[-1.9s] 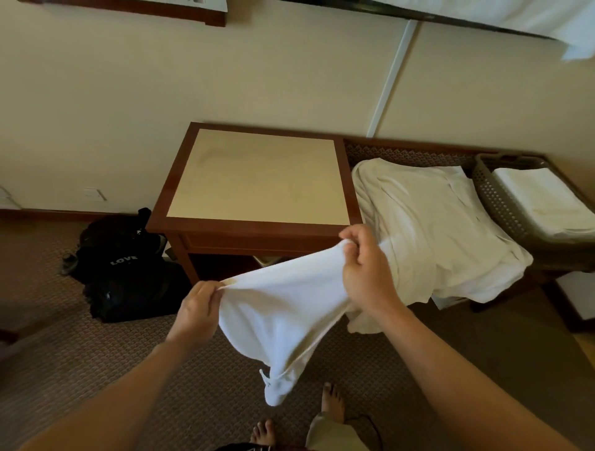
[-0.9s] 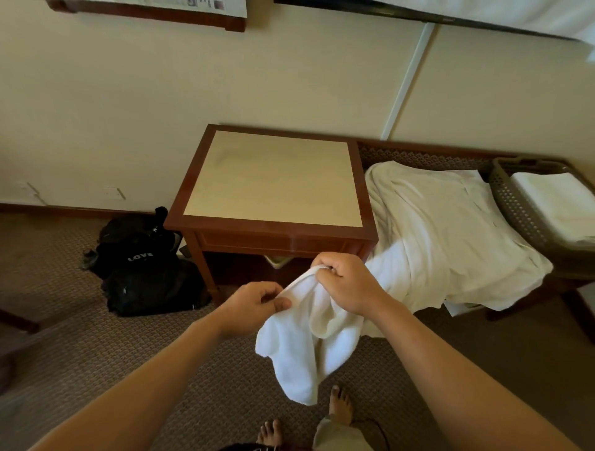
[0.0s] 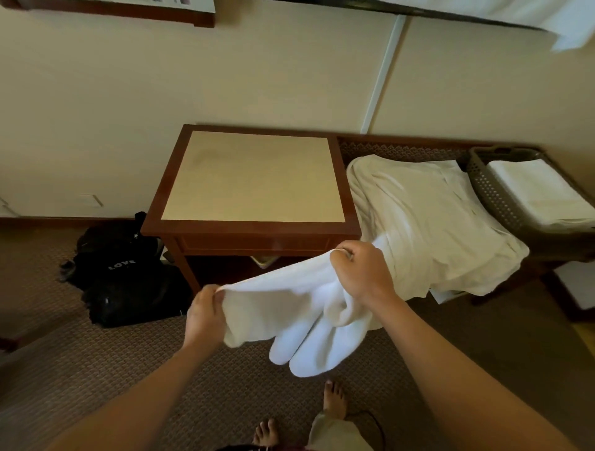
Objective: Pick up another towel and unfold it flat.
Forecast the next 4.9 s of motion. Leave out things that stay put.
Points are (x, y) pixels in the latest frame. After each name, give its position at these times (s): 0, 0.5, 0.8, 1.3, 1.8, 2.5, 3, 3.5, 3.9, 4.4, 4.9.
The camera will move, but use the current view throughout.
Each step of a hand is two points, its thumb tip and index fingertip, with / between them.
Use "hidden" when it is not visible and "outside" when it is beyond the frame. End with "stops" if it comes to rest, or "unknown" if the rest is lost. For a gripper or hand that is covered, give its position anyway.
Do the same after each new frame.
white towel: (302, 312) (309, 326) (305, 335) (291, 335) (277, 305) (279, 298) (278, 297) (297, 211) (299, 173) (302, 172) (286, 168)
left hand: (217, 290)/(223, 295) (293, 280)/(295, 263) (295, 283)/(298, 281) (277, 276)/(282, 282) (213, 260)/(218, 265) (216, 253)/(205, 272) (249, 246)/(225, 259) (270, 158)/(248, 166) (283, 122)/(265, 125) (286, 125)/(272, 129) (265, 117)/(262, 128)
right hand: (341, 257)/(351, 269) (306, 266)/(311, 280) (308, 273)/(310, 285) (295, 276)/(294, 282) (344, 248)/(352, 260) (358, 258)/(355, 249) (382, 259)/(379, 257) (376, 177)/(373, 177) (360, 137)/(360, 139) (354, 134)/(355, 137) (270, 134)/(269, 131)

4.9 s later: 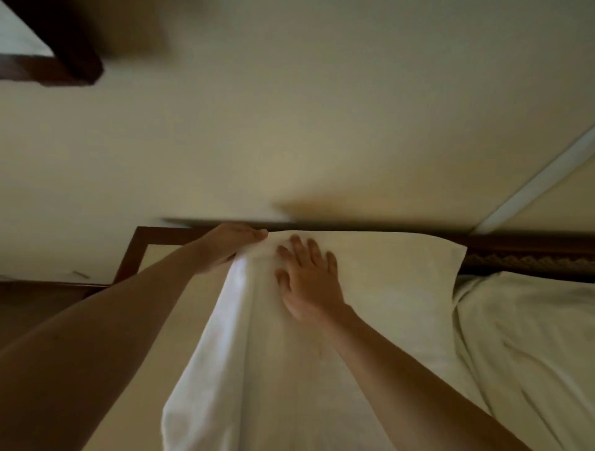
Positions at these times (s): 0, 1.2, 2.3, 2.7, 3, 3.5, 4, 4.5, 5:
white towel: (311, 358) (253, 409) outside outside outside outside outside outside outside
left hand: (270, 238)/(268, 242) (158, 280)/(150, 261) outside outside outside outside outside outside outside
right hand: (282, 266)/(283, 246) (250, 287)/(261, 255) outside outside outside outside outside outside outside

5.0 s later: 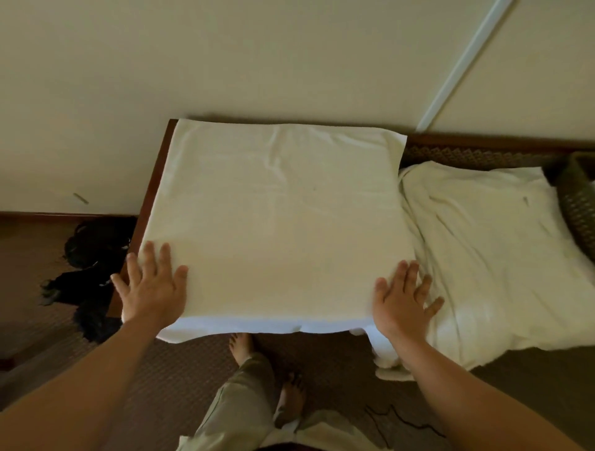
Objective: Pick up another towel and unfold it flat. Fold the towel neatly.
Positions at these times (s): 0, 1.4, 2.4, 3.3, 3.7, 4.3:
white towel: (274, 232) (271, 215) (283, 193) (293, 194) (291, 194) (274, 207)
left hand: (181, 266)/(160, 247) (225, 148)/(205, 134) (334, 144)/(331, 136) (331, 136)/(324, 123) (254, 131)/(246, 119) (173, 125)/(159, 122)
right hand: (386, 280)/(407, 266) (329, 171)/(349, 159) (398, 143)/(397, 152) (362, 135)/(372, 124) (343, 135)/(357, 125) (195, 159)/(215, 149)

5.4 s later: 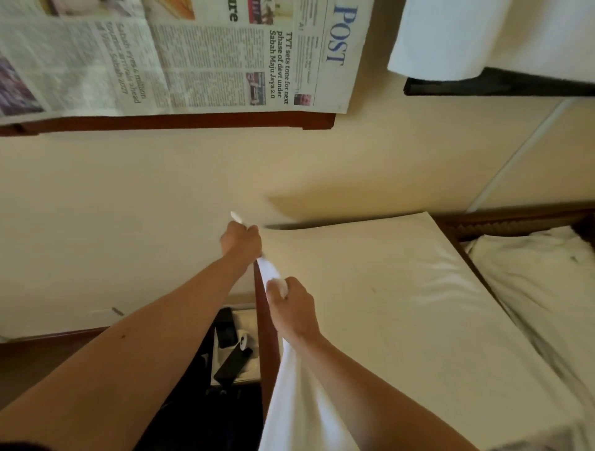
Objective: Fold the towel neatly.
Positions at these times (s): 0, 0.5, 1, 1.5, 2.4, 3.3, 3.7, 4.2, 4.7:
white towel: (390, 335) (418, 328) (430, 300) (416, 285) (422, 290) (426, 298) (425, 305) (417, 309) (428, 325)
left hand: (250, 227)/(247, 233) (385, 201)/(378, 204) (441, 222)/(431, 220) (359, 224)/(347, 219) (348, 236)/(348, 244) (364, 250)/(355, 258) (361, 263)/(359, 282) (352, 267)/(349, 285) (364, 312)/(363, 324)
right hand: (276, 279)/(276, 293) (420, 254)/(411, 268) (470, 262)/(465, 268) (447, 215)/(449, 225) (446, 219)/(450, 232) (462, 241)/(465, 250) (457, 252)/(463, 261) (451, 251)/(455, 260) (465, 267)/(470, 275)

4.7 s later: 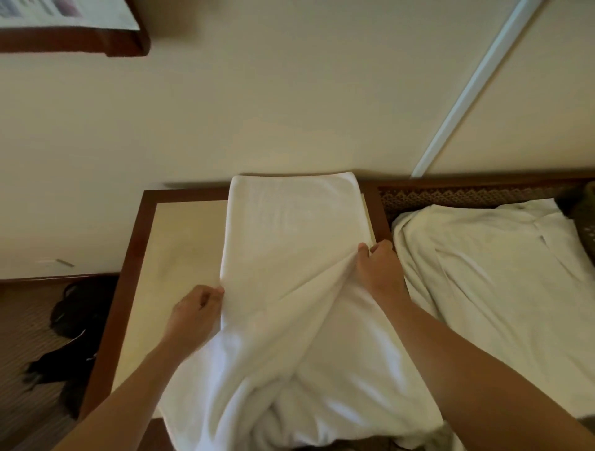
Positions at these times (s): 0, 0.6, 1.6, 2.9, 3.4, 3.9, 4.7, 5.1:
white towel: (297, 307) (295, 407) (323, 375) (319, 348) (314, 339) (312, 339) (312, 336) (310, 329)
left hand: (218, 287)/(219, 300) outside (241, 448)/outside (240, 447)/(229, 444) (237, 431)/(225, 430) (239, 385)/(235, 390) (230, 377)/(217, 385) (226, 360)/(218, 372)
right hand: (363, 244)/(372, 253) (273, 369)/(279, 393) (414, 425)/outside (426, 429)/outside (421, 426)/outside (405, 374)/(421, 408) (397, 368)/(409, 391) (397, 349)/(400, 365)

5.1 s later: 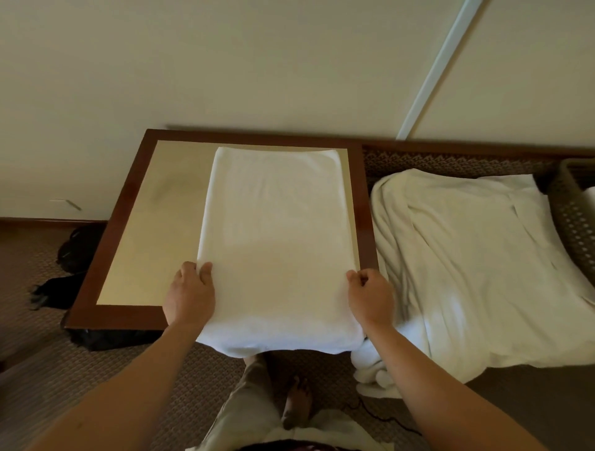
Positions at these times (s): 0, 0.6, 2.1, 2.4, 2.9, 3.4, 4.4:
white towel: (279, 246) (273, 241) (270, 236) (272, 222) (270, 206) (268, 204) (265, 233)
left hand: (204, 262)/(197, 275) (210, 258)/(199, 248) (260, 191)/(252, 170) (249, 164)/(241, 147) (247, 131)/(243, 130) (248, 122)/(237, 135) (235, 314)/(231, 283)
right hand: (353, 270)/(353, 283) (337, 265)/(340, 248) (284, 196)/(293, 173) (307, 169)/(323, 153) (303, 138)/(317, 128) (313, 121)/(315, 135) (310, 280)/(323, 253)

